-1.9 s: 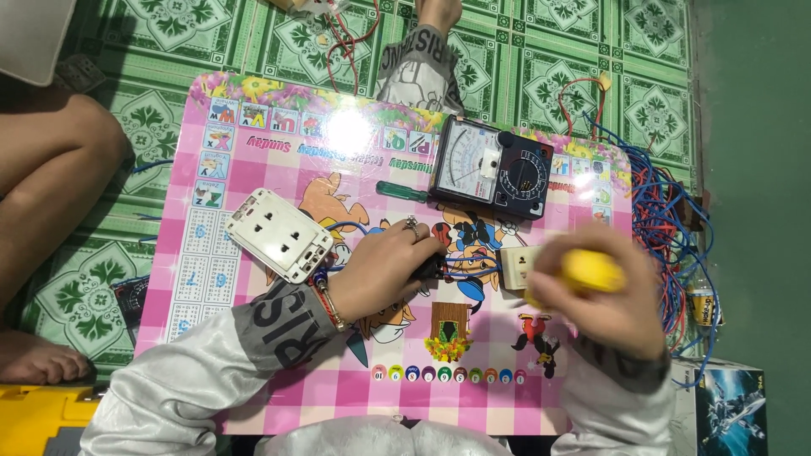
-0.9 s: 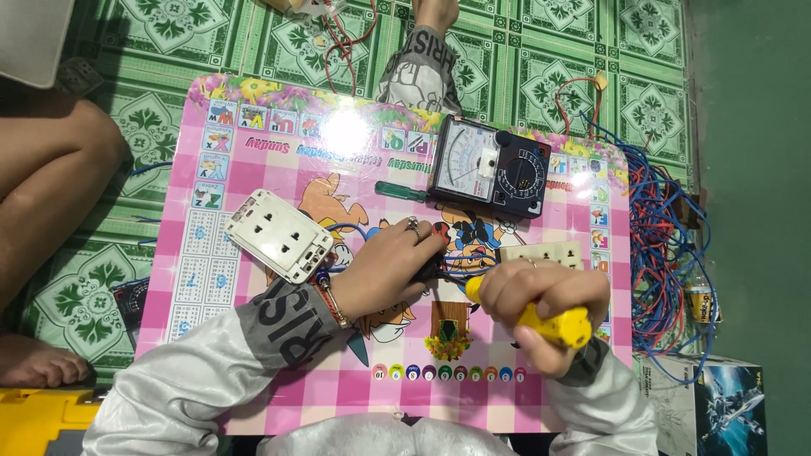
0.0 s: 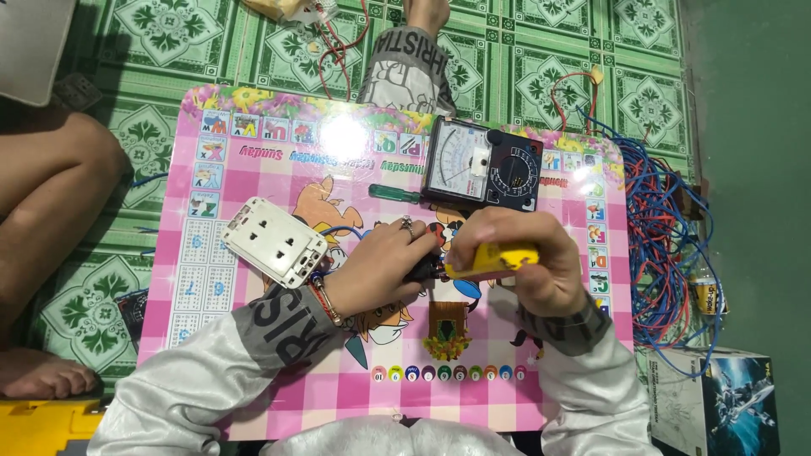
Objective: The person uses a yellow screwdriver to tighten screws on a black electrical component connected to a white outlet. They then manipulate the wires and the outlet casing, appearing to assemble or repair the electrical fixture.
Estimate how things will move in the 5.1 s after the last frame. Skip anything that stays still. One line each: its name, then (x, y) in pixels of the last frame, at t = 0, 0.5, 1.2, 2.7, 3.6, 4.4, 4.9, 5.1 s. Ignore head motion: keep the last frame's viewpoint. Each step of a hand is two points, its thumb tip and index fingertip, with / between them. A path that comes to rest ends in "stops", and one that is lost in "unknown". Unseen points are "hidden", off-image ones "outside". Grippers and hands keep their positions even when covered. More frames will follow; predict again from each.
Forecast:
yellow and red screwdriver: (479, 262) (493, 258) (483, 291) (478, 270) (476, 278) (481, 286) (475, 272) (477, 268)
left hand: (416, 283)/(437, 246) (422, 287)/(432, 247) (433, 292)/(444, 251) (446, 282)/(452, 269) (453, 286)/(447, 271) (450, 285)/(450, 274) (449, 283)/(437, 271) (448, 277)/(444, 269)
right hand: (528, 275)/(482, 245) (490, 267)/(534, 205) (478, 340)/(496, 319) (452, 289)/(472, 243) (491, 297)/(492, 264) (506, 315)/(498, 282) (485, 286)/(495, 244) (498, 287)/(496, 242)

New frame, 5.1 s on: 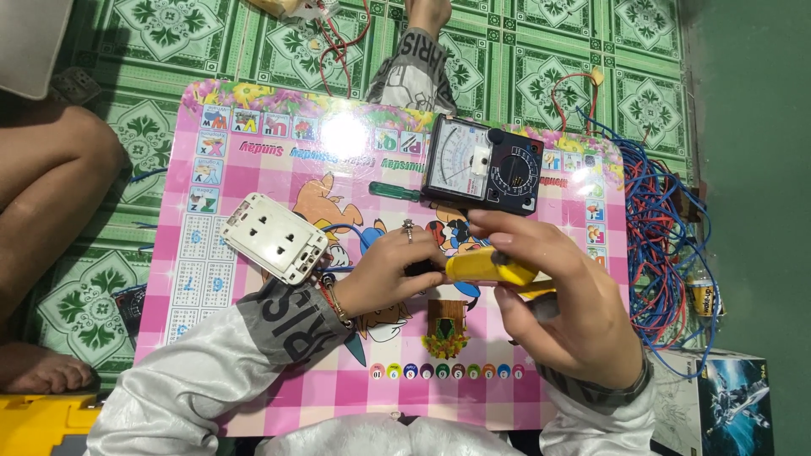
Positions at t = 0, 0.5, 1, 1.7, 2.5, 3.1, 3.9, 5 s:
yellow and red screwdriver: (479, 266) (481, 265) (479, 265) (484, 264) (486, 270) (490, 276) (495, 274) (506, 276)
left hand: (448, 276)/(445, 268) (452, 281)/(443, 266) (448, 276)/(450, 263) (451, 276)/(449, 266) (449, 276)/(451, 268) (449, 278)/(453, 267) (452, 280)/(457, 268) (433, 281)/(455, 254)
right hand: (500, 286)/(499, 241) (504, 282)/(502, 251) (505, 286)/(496, 228) (541, 324)/(504, 227) (518, 294)/(492, 229) (494, 315)/(508, 251) (531, 300)/(507, 244) (474, 302)/(485, 295)

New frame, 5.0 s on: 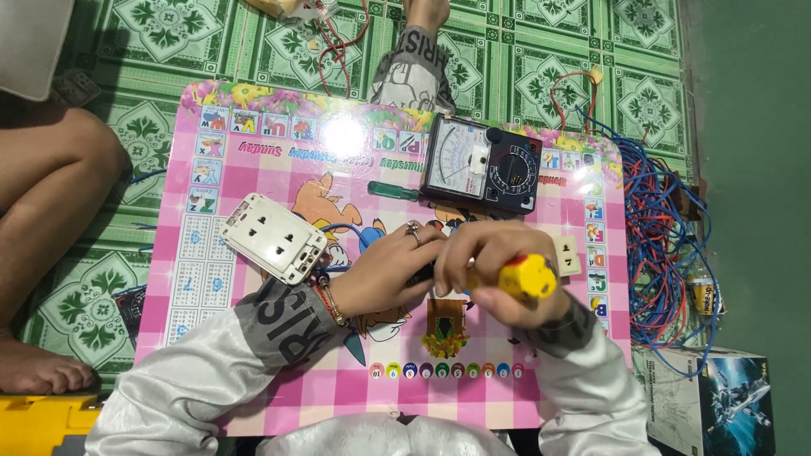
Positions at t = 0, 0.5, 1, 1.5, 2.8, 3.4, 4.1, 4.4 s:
yellow and red screwdriver: (501, 275) (500, 275) (754, 309) (649, 275) (648, 285) (642, 283) (628, 291) (625, 291)
white outlet faceplate: (272, 238) (272, 238) (272, 238) (283, 248) (263, 204) (251, 197) (296, 284) (301, 268)
black circuit breaker: (423, 271) (426, 268) (418, 266) (407, 266) stops
left hand: (430, 281)/(452, 254) (429, 281)/(455, 248) (447, 295)/(462, 231) (281, 304)/(296, 202) (224, 193)/(296, 181) (205, 178)/(282, 173) (277, 313)/(305, 257) (302, 308)/(318, 238)
right hand: (470, 301)/(480, 294) (471, 272)/(477, 273) outside (718, 257)/(700, 249) (724, 257)/(701, 259) (717, 255)/(692, 257) (702, 259)/(676, 259) (704, 258)/(679, 259)

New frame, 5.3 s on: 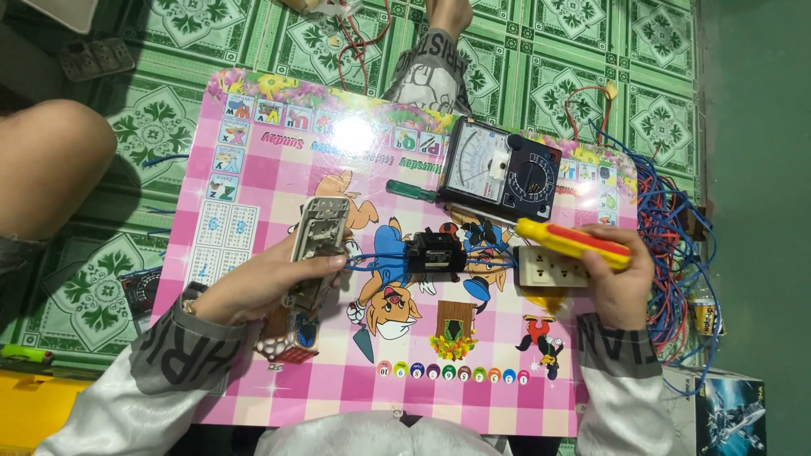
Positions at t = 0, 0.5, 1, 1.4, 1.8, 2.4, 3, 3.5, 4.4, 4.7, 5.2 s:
yellow and red screwdriver: (547, 236) (511, 230) (505, 231) stops
white outlet faceplate: (318, 244) (345, 259) (399, 278) (417, 274) (410, 288) (405, 285) (415, 290) (417, 280) stops
dark brown outlet back casing: (324, 289) (342, 302) (403, 311) (421, 310) (439, 308) (462, 300) (435, 299) (427, 303) (425, 295) (425, 291) (424, 284)
black circuit breaker: (435, 253) (454, 253) (495, 257) (515, 256) stops
cream three-socket power strip: (556, 267) (568, 260) (603, 266) (622, 262) stops
left hand: (349, 259)/(345, 242) (371, 273)/(371, 267) (424, 298)/(430, 278) (433, 282)/(445, 271) (410, 267)/(441, 292) (383, 256)/(441, 291) (402, 269)/(428, 267) (420, 296)/(429, 262) (422, 298)/(434, 272) (416, 303)/(426, 274) (425, 299)/(427, 268)
right hand: (583, 254)/(595, 236) (558, 233)/(564, 215) (557, 282)/(574, 236) (421, 333)/(434, 275) (434, 334)/(448, 282) (452, 334)/(470, 271) (432, 314)/(450, 272) (428, 317)/(445, 269) (421, 319)/(438, 272) (424, 316)/(443, 265) (426, 313)/(442, 267)

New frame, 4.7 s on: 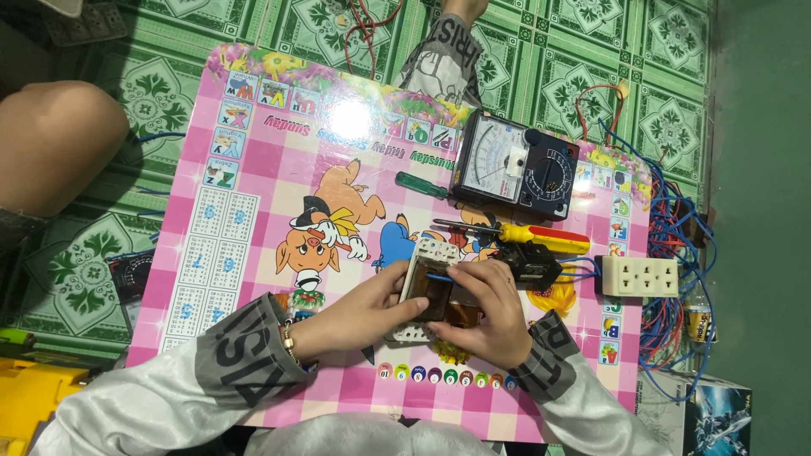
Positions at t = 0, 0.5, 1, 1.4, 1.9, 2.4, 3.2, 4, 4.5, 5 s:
white outlet faceplate: (427, 290) (428, 285) (426, 284) (428, 279) (415, 258) (417, 262) (432, 274) (437, 287) (443, 297) (441, 306)
dark brown outlet back casing: (432, 295) (432, 289) (430, 287) (430, 280) (419, 261) (420, 261) (433, 278) (439, 292) (444, 305) (443, 311)
black circuit breaker: (530, 265) (530, 265) (530, 265) (516, 265) (509, 265) (517, 271) (520, 272) (519, 281) (505, 296) (504, 295)
left hand: (421, 307)/(431, 275) (431, 303)/(433, 270) (425, 296)/(431, 269) (421, 292)/(429, 262) (410, 276)/(412, 241) (408, 274)/(420, 241) (419, 294)/(435, 253) (419, 307)/(440, 257) (425, 320)/(448, 273) (430, 328)/(446, 282)
right hand: (428, 319)/(450, 268) (431, 317)/(450, 270) (430, 312)/(447, 267) (477, 300)/(496, 247) (499, 278)/(510, 240) (508, 286)/(523, 242) (512, 293)/(527, 262) (504, 299)/(514, 268) (484, 332)/(491, 282) (444, 346)/(469, 291)

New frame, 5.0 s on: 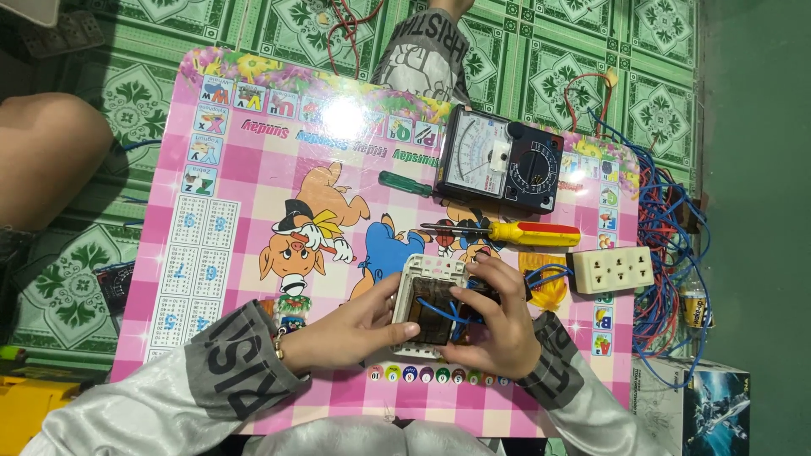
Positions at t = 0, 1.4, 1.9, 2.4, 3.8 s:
white outlet faceplate: (428, 305) (419, 301) (418, 299) (425, 300) (388, 318)
dark brown outlet back casing: (431, 310) (424, 299) (425, 298) (427, 304) (393, 318)
left hand: (417, 328)/(433, 281) (415, 309)/(424, 277) (412, 310)/(420, 279) (414, 320)/(426, 282) (381, 332)/(383, 262)
right hand: (434, 345)/(456, 288) (424, 337)/(428, 331) (419, 333)/(423, 333) (430, 356)/(430, 345) (521, 245)/(525, 234)

